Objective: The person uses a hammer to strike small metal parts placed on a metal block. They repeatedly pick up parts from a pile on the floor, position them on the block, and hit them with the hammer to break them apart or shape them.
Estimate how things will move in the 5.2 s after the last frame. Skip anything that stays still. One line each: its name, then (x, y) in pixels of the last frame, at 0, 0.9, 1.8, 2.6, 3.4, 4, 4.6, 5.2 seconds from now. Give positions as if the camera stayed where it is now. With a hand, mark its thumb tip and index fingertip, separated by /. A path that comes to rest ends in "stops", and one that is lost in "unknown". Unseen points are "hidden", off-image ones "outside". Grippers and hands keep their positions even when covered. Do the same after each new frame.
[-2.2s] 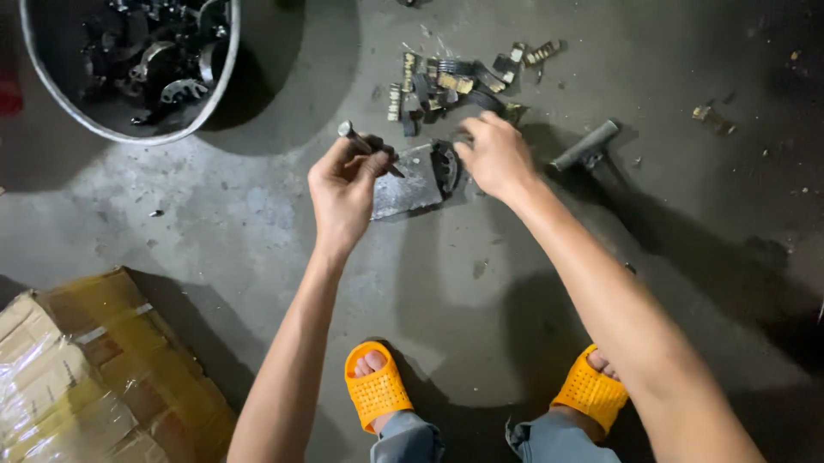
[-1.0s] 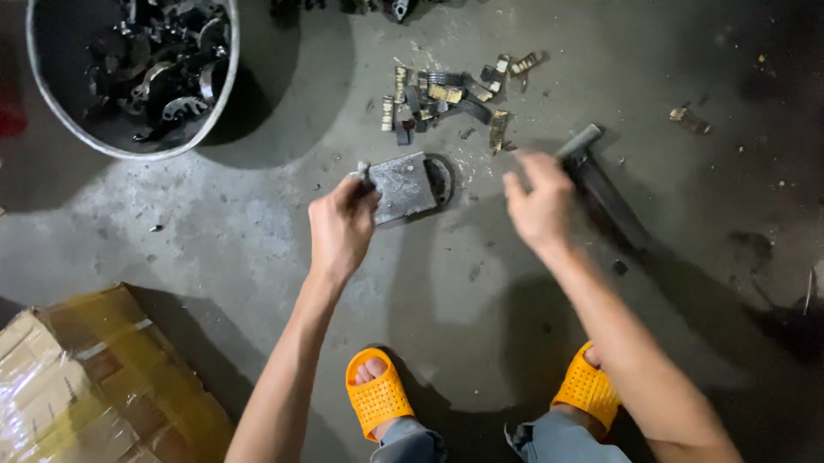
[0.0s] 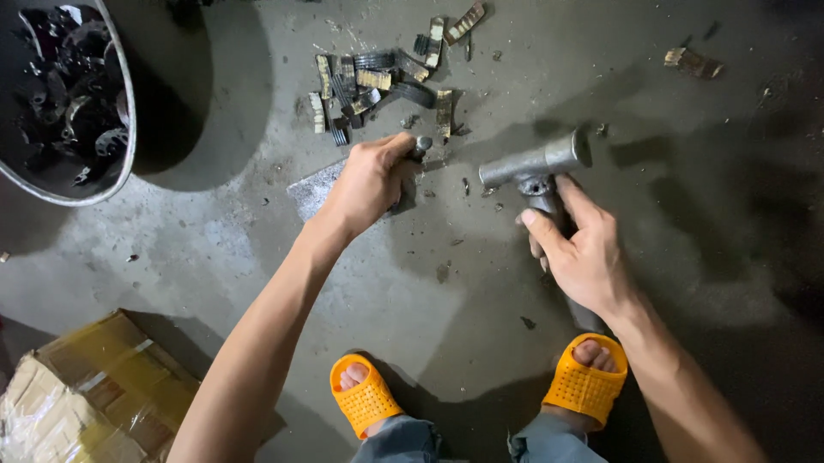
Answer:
steel hammer: (542, 195) (495, 189) (465, 182) (499, 180) (477, 160) (510, 131) (531, 137) (535, 129)
thin steel chisel: (417, 150) (410, 147) hidden (382, 134) (397, 133) (425, 233) (425, 261) (402, 281)
curved metal brake shoe: (395, 184) (395, 184) (395, 184) (395, 184) (395, 184) (395, 184) (419, 234) (355, 266)
left hand: (409, 165)/(414, 166) (405, 153)/(420, 149) (410, 161)/(419, 162) (394, 138)/(396, 136) (401, 146)/(403, 143) (430, 242)/(426, 236) (406, 261)/(404, 239) (371, 284)/(377, 264)
right hand: (526, 207)/(526, 199) (480, 199)/(483, 201) (463, 200)/(459, 182) (484, 190)/(483, 152) (458, 169)/(462, 145) (503, 157)/(513, 101) (531, 158)/(547, 132) (531, 152)/(562, 121)

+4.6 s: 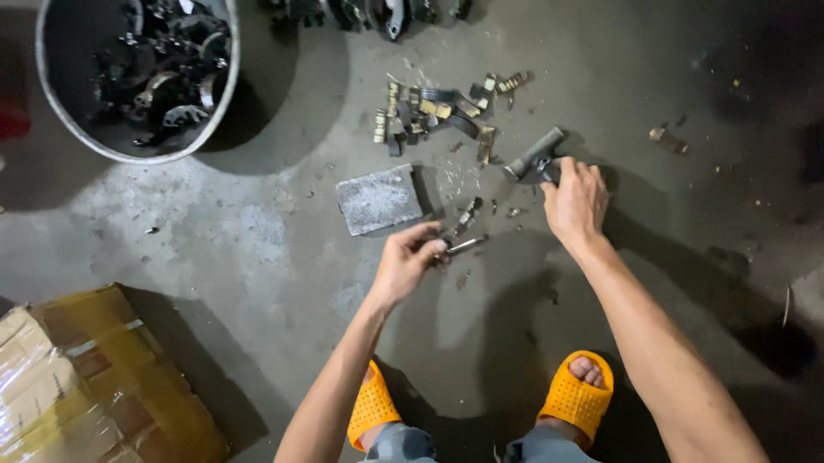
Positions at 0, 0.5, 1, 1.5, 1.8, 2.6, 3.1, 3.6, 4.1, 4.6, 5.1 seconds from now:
steel hammer: (548, 171) (550, 168) (551, 170) (551, 170) (541, 165) (565, 202) (554, 205) (567, 194) (584, 182) (524, 194) (539, 208)
thin steel chisel: (457, 248) (442, 255) (442, 255) (459, 258) (408, 215) (474, 159) (481, 161) (484, 162) (480, 165) (469, 161) (470, 163)
curved metal brake shoe: (463, 219) (419, 224) (437, 235) (436, 187) (433, 180) stops
left hand: (442, 245)/(441, 228) (415, 255)/(421, 239) (424, 247)/(434, 239) (442, 279)/(443, 267) (417, 232)/(413, 196) (468, 172)/(470, 168) (472, 169)/(474, 169) (477, 166)/(474, 168) (478, 173)/(469, 171) (465, 173)/(464, 168) (466, 175)/(467, 172)
right hand: (544, 189)/(560, 170) (543, 187)/(570, 166) (461, 246)/(459, 222) (446, 201)/(443, 194) (504, 182)/(503, 171) (554, 208)/(559, 212) (548, 214)/(550, 216) (565, 197)/(571, 172) (575, 186)/(595, 160) (518, 205)/(533, 183) (537, 217)/(550, 189)

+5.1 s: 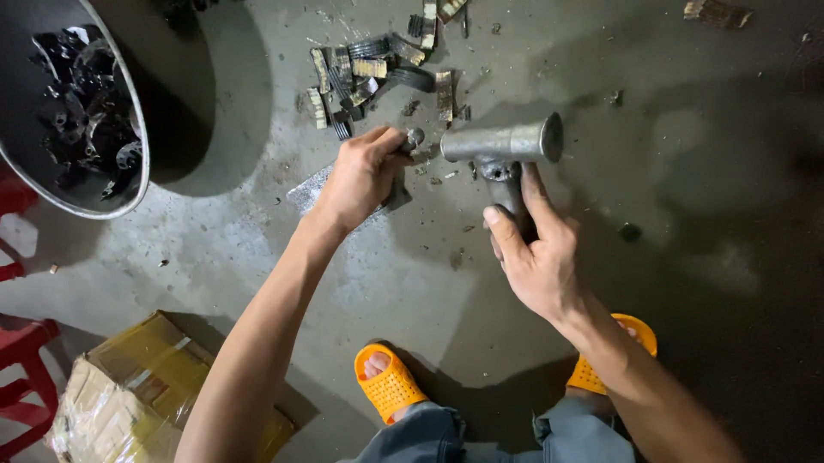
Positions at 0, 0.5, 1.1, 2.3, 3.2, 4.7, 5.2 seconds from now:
steel hammer: (503, 184) (560, 175) (527, 173) (524, 189) (503, 149) (576, 107) (568, 84)
thin steel chisel: (408, 143) (427, 141) (360, 114) (404, 144) (376, 143) (417, 214) (417, 214)
left hand: (409, 158)/(407, 156) (410, 160)/(414, 151) (369, 144)/(360, 134) (404, 158)/(398, 158) (383, 155)/(382, 158) (346, 169)/(345, 148) (377, 165)/(385, 156)
right hand: (492, 208)/(506, 162) (531, 209)/(562, 145) (512, 197)/(531, 145) (514, 215)/(530, 164) (492, 177)/(505, 127) (559, 150)/(575, 109) (540, 125)/(567, 88)

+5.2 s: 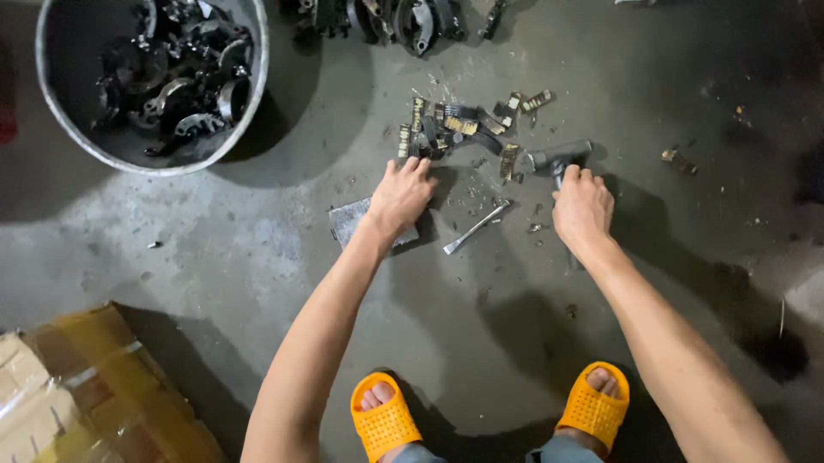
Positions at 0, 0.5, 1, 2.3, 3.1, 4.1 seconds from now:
steel hammer: (565, 175) (567, 172) (576, 168) (583, 163) (580, 172) (600, 149)
rectangular metal block: (364, 224) (364, 224) (364, 224) (380, 211) (454, 174) (454, 174)
curved metal brake shoe: hidden (415, 187) (392, 204) hidden hidden hidden
dark curved brake shoe with lining: hidden hidden hidden hidden (431, 12) (453, 173)
left hand: (420, 190)/(427, 185) (411, 180)/(415, 165) (380, 202)/(403, 181) (378, 255)/(358, 191) (455, 37)/(423, 28) (451, 204)/(434, 185)
right hand: (551, 195)/(574, 174) (553, 188)/(576, 182) (558, 180)/(587, 174) (574, 177)/(595, 167) (574, 191)/(589, 178) (594, 184)/(612, 172)

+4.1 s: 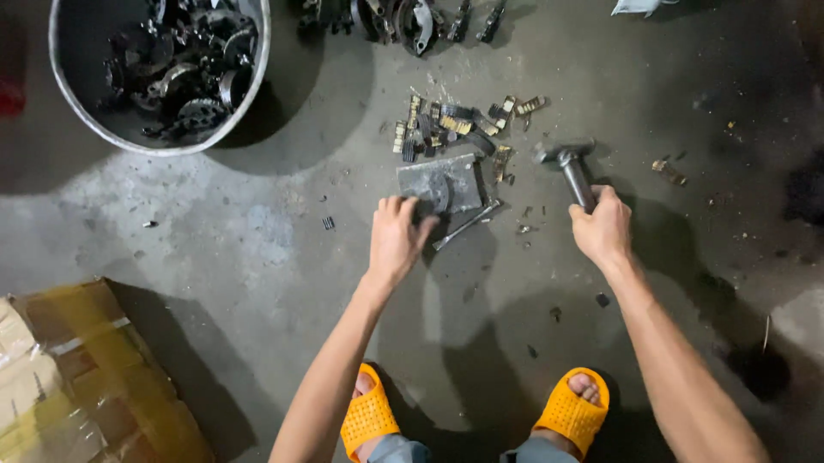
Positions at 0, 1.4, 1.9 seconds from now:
steel hammer: (575, 177) (504, 211) (467, 206)
right hand: (571, 209)/(587, 199) (477, 226)/(489, 243) (463, 234)/(483, 235)

